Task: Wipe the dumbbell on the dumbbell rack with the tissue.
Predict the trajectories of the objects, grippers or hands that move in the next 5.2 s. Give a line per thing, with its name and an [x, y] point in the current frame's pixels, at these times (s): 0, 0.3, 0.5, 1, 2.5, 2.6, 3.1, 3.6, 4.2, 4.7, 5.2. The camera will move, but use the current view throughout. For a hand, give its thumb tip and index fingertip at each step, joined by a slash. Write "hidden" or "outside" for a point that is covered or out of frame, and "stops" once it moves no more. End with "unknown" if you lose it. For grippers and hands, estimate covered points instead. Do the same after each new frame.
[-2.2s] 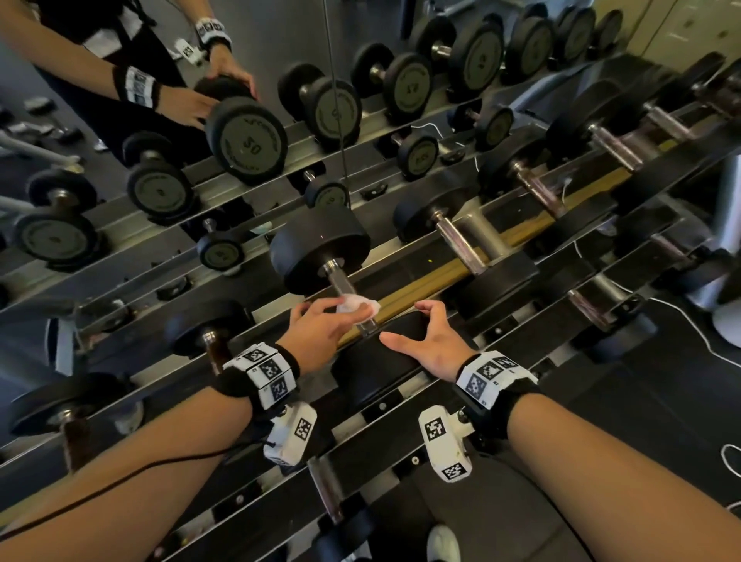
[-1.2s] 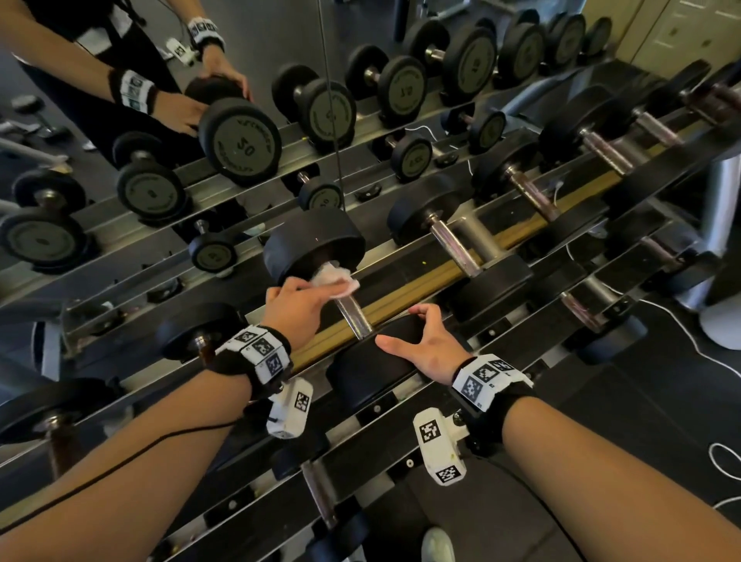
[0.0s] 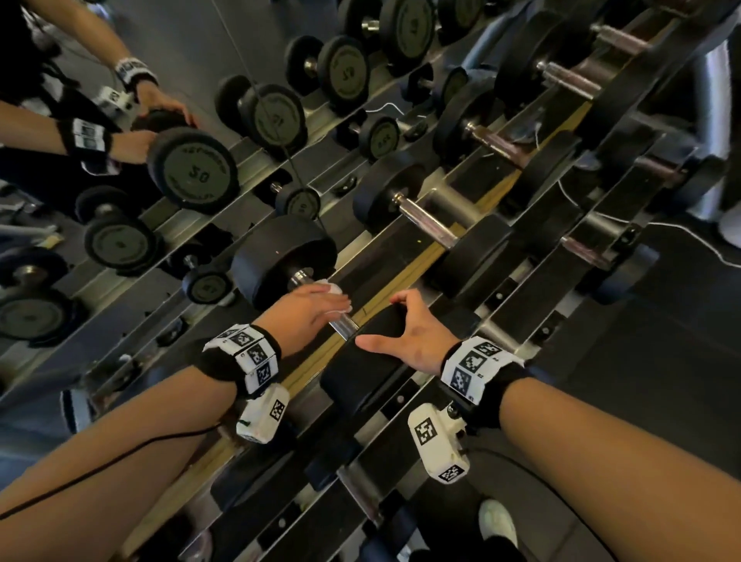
white tissue with pink stain: [332, 290] [334, 291] [336, 292] [339, 294] [338, 297] [345, 302] [326, 283] [337, 305] [296, 345] [329, 337] [326, 333]
left hand: [334, 311]/[352, 301] [338, 319]/[363, 310] [335, 317]/[356, 301] [329, 332]/[362, 302] [322, 302]/[340, 286] [330, 314]/[350, 292] [317, 314]/[336, 282] [331, 332]/[357, 310] [283, 332]/[284, 308] [314, 333]/[316, 310] [314, 327]/[315, 308]

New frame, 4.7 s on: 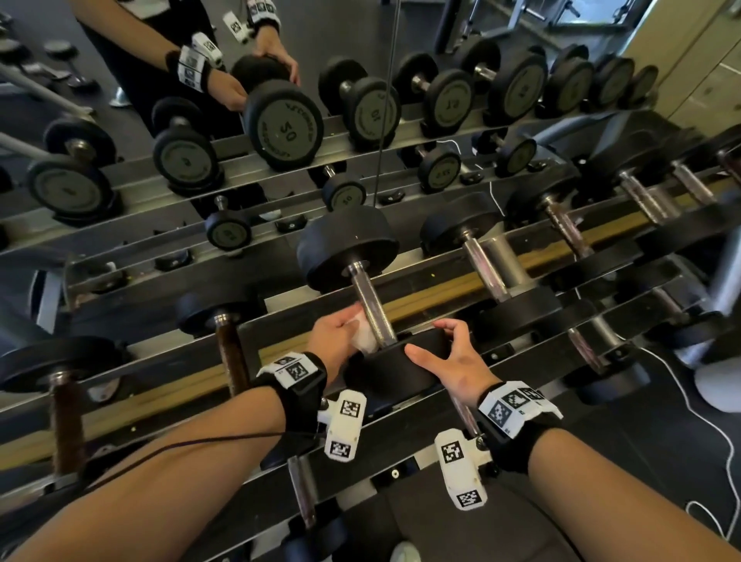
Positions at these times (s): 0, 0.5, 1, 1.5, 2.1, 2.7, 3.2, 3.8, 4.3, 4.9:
white tissue with pink stain: [364, 334] [364, 329] [369, 326] [353, 328] [351, 310] [350, 306] [328, 317] [336, 328] [318, 327] [336, 346]
left hand: [352, 324]/[360, 304] [355, 319]/[364, 301] [362, 320]/[375, 312] [353, 327]/[362, 310] [335, 323]/[337, 291] [325, 325]/[337, 273] [314, 325]/[308, 276] [350, 338]/[327, 313] [311, 302]/[307, 303] [347, 346]/[335, 295]
right hand: [410, 351]/[434, 323] [409, 352]/[433, 322] [412, 352]/[433, 323] [411, 353]/[434, 322] [409, 350]/[433, 324] [404, 351]/[430, 325] [364, 303]/[352, 311] [340, 306]/[338, 308] [352, 331]/[367, 279] [347, 320]/[335, 284]

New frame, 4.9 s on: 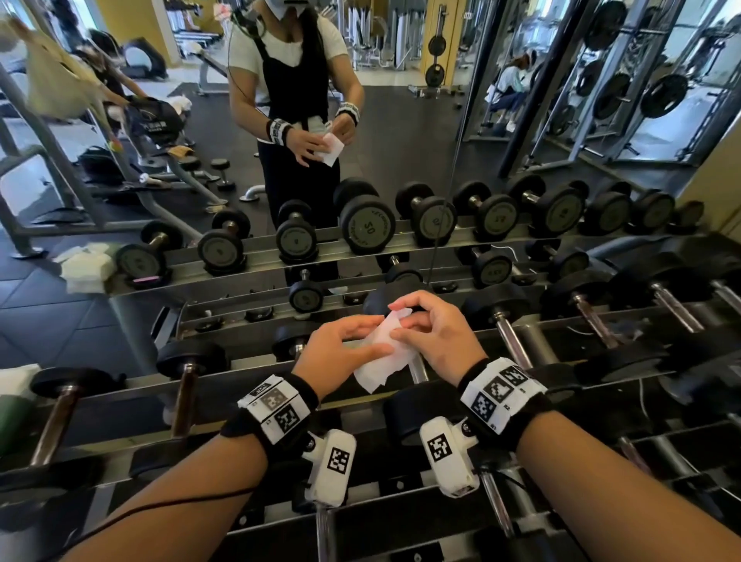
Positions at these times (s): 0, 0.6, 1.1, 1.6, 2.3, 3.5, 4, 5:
white tissue with pink stain: [386, 351] [397, 360] [304, 471] outside [310, 549] [320, 542] [315, 551] outside
left hand: [392, 351]/[389, 321] [390, 356]/[391, 356] [285, 454]/[287, 457] outside outside stops
right hand: [395, 336]/[391, 311] [415, 340]/[417, 344] [310, 458]/[317, 452] [365, 559]/[358, 552] [317, 543]/[303, 548] [335, 545]/[317, 553] [321, 561]/[311, 551] outside

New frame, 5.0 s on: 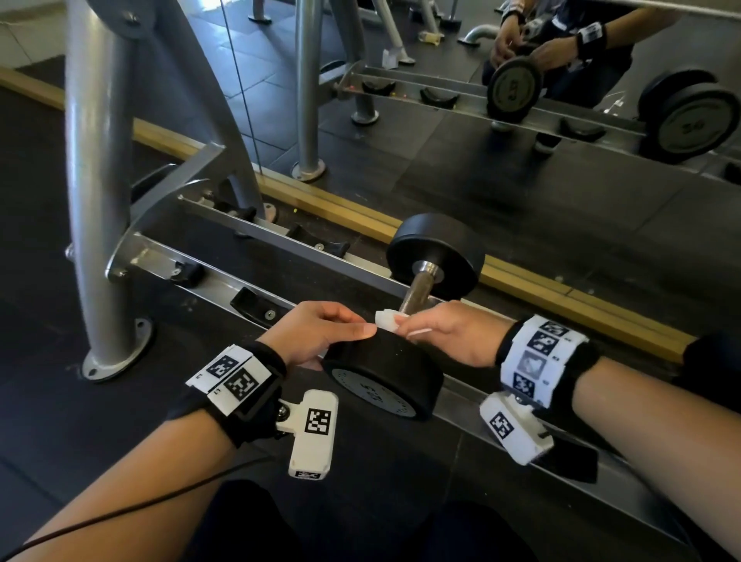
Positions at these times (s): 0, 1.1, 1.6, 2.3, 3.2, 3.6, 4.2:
white tissue with pink stain: [390, 320] [410, 293] [450, 301] [449, 307] [432, 315] [434, 350] [422, 325]
right hand: [412, 334]/[388, 337] [414, 323]/[406, 299] [461, 291]/[448, 271] [451, 302]/[430, 283] [432, 316]/[420, 289] [439, 351]/[414, 334] [430, 346]/[412, 323]

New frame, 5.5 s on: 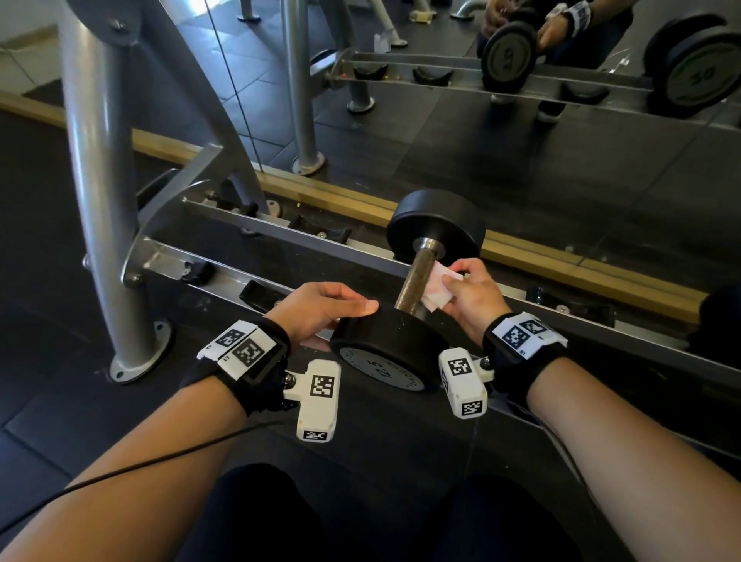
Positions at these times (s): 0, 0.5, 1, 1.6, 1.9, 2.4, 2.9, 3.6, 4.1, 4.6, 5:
white tissue with pink stain: [439, 286] [436, 307] [435, 305] [435, 311] [447, 300] [441, 314] [438, 314] [434, 316] [437, 291] [437, 271] [430, 307]
right hand: [442, 279]/[444, 264] [443, 303]/[427, 286] [445, 314]/[428, 284] [439, 320]/[422, 291] [462, 308]/[445, 284] [453, 322]/[432, 293] [444, 330]/[427, 295] [439, 334]/[438, 280] [441, 309]/[439, 264] [428, 266]/[414, 253] [432, 300]/[412, 287]

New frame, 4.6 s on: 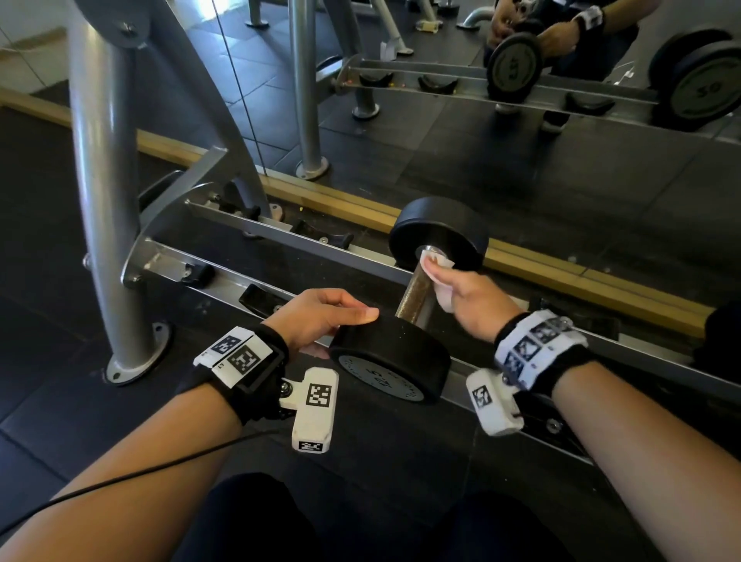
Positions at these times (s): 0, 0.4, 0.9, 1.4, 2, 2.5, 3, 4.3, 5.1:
white tissue with pink stain: [440, 279] [432, 316] [400, 291] [366, 285] [388, 281] [392, 285] [393, 278] [365, 302] [463, 264]
left hand: [376, 316]/[370, 319] [375, 315]/[370, 317] [364, 283]/[374, 278] [349, 273]/[359, 270] [381, 269]/[396, 264] [395, 278]/[415, 279] [409, 271]/[412, 290] [374, 310]/[394, 316] [453, 245]/[472, 225]
right hand: [431, 275]/[417, 260] [434, 309]/[414, 295] [411, 274]/[407, 269] [402, 287]/[400, 268] [416, 353]/[402, 325] [418, 349]/[402, 320] [417, 349]/[401, 320] [417, 347]/[403, 319] [551, 322]/[539, 296]

